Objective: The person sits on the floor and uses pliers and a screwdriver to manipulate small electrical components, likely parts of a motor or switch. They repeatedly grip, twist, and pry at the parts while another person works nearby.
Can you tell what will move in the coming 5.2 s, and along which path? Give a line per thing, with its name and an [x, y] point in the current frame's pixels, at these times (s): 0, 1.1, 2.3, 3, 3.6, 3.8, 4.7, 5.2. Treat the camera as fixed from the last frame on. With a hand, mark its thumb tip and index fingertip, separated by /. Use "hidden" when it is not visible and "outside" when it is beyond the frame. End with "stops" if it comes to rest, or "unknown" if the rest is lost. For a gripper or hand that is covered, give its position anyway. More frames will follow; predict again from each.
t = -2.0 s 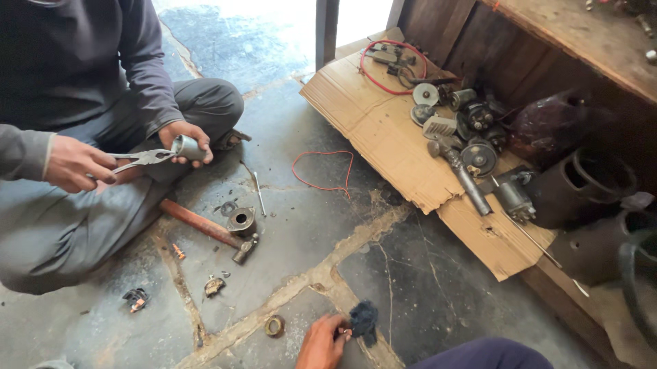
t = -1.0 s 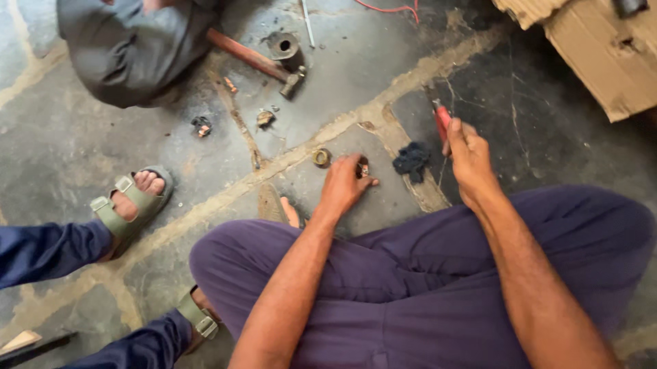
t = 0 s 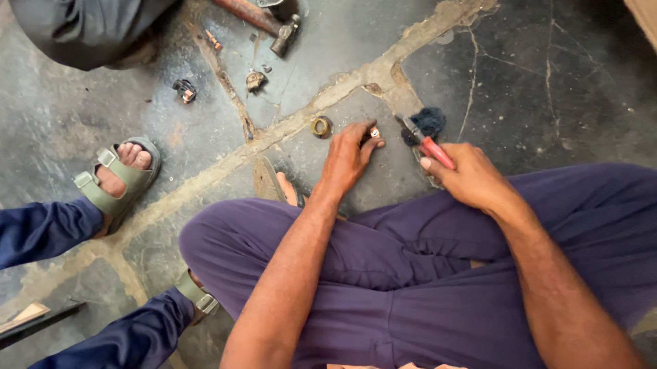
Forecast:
red-handled cutting pliers: [429, 147] [416, 155] [422, 156] [429, 125] [407, 123] [396, 116] [396, 113] [387, 127]
left hand: [380, 139]/[373, 120] [381, 144]/[378, 124] [380, 145]/[379, 125] [389, 147]/[374, 132] [387, 141]/[375, 126] [383, 147]/[381, 127] [384, 138]/[391, 128] [382, 147]/[379, 132]
right hand: [424, 159]/[429, 157] [413, 172]/[427, 177] [427, 168]/[438, 164] [434, 141]/[436, 124] [404, 138]/[416, 143] [389, 133]/[402, 135] [394, 133]/[400, 126] [389, 144]/[392, 131]

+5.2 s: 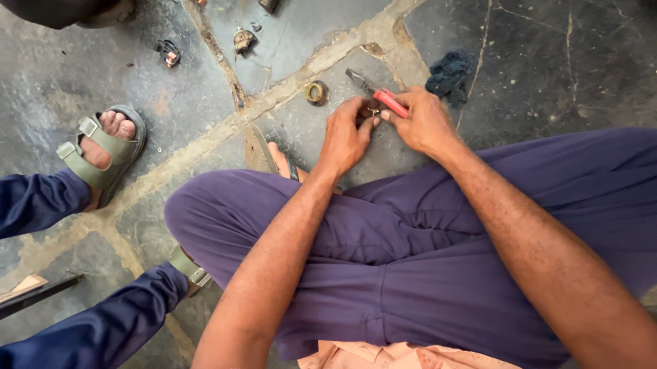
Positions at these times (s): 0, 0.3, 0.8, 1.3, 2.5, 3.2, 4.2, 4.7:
red-handled cutting pliers: [382, 96] [385, 92] [410, 64] [390, 88] [406, 86] [406, 105] [392, 113] [391, 110]
right hand: [384, 115]/[387, 101] [387, 109]/[390, 99] [402, 80]/[404, 82] [384, 111]/[392, 101] [412, 105]/[420, 98] [427, 116]/[429, 81] [400, 116]/[416, 91] [400, 115]/[422, 92]

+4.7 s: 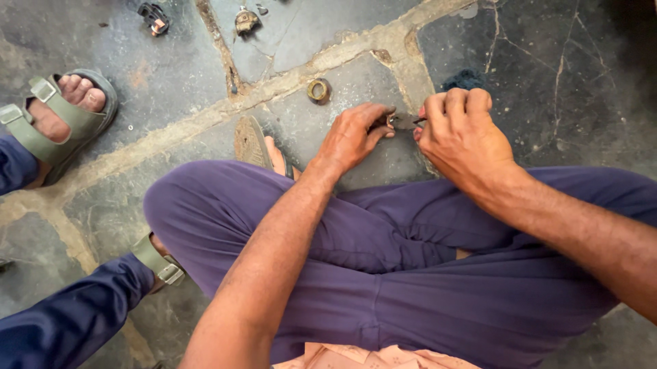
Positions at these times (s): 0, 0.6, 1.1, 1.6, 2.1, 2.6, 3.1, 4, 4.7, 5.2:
red-handled cutting pliers: [416, 121] [439, 120] [427, 122] [417, 124] [423, 115] [421, 121] [415, 124] [417, 128] [410, 130] [417, 131]
right hand: [425, 127]/[451, 107] [454, 134]/[467, 101] [442, 131]/[459, 96] [430, 128]/[459, 104] [440, 119]/[454, 80] [434, 128]/[450, 94] [432, 128]/[443, 99] [434, 139]/[455, 109] [433, 138]/[450, 123] [429, 135]/[457, 124]

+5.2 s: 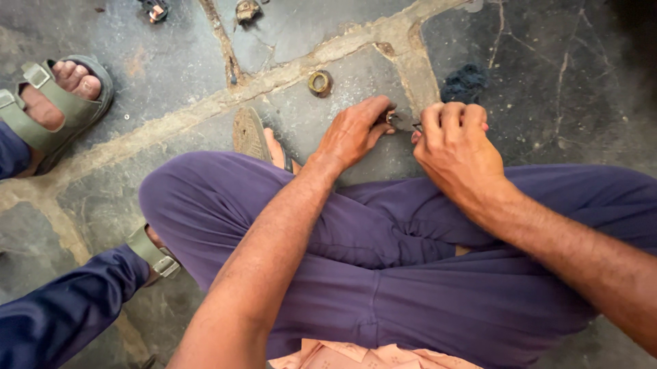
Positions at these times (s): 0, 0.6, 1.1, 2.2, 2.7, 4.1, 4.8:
red-handled cutting pliers: [414, 126] [420, 118] [419, 119] [412, 117] [425, 113] [412, 119] [425, 86]
left hand: [390, 128]/[387, 110] [389, 127]/[390, 108] [389, 127]/[390, 107] [389, 128]/[388, 110] [389, 128]/[389, 108] [388, 127]/[389, 109] [374, 133]/[389, 113]
right hand: [426, 131]/[453, 120] [436, 129]/[449, 90] [431, 127]/[445, 89] [429, 117]/[453, 98] [431, 130]/[449, 97] [430, 132]/[446, 126] [435, 111]/[442, 106]

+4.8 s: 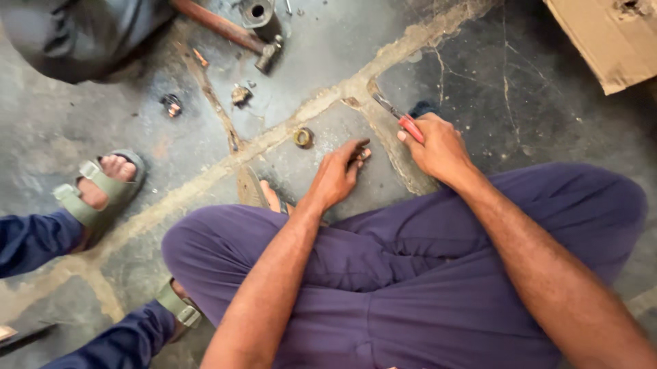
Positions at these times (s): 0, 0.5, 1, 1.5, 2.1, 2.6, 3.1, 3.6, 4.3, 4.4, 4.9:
small copper and black switch part: [360, 154] [363, 150] [365, 147] [367, 143] [363, 115] [372, 105] [374, 133] [379, 122] [379, 121] [374, 117] [376, 109]
right hand: [404, 139]/[411, 135] [241, 149]/[255, 140] [220, 161]/[232, 151] [421, 134]/[429, 121] [397, 140]/[412, 110] [377, 108]/[378, 101] [380, 133]/[384, 134] [583, 26]/[591, 14] [534, 28]/[547, 7] outside [445, 81]/[449, 68]

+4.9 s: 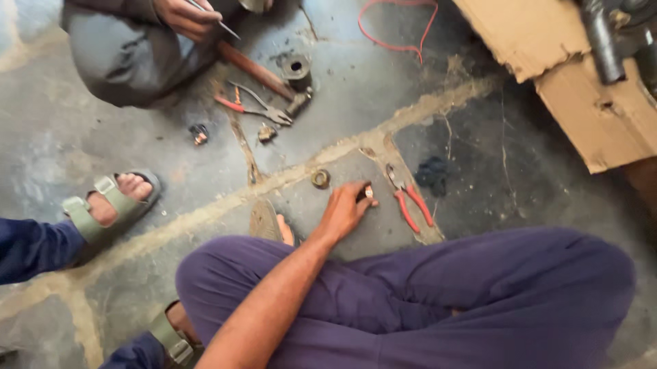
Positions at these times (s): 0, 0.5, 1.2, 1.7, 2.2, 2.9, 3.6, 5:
red-handled cutting pliers: [406, 195] [406, 195] [406, 195] [406, 195] [406, 195] [401, 198] [402, 198] [379, 194]
green and yellow screwdriver: outside [540, 129] [405, 181] [386, 179] [436, 148] [420, 178] [386, 154] [386, 154]
right hand: [432, 181]/[437, 171] [440, 193]/[449, 183] [417, 214]/[425, 201] [376, 200]/[391, 190] [443, 152]/[441, 149] [403, 213]/[416, 200] [409, 206]/[421, 195] [393, 185]/[410, 175]

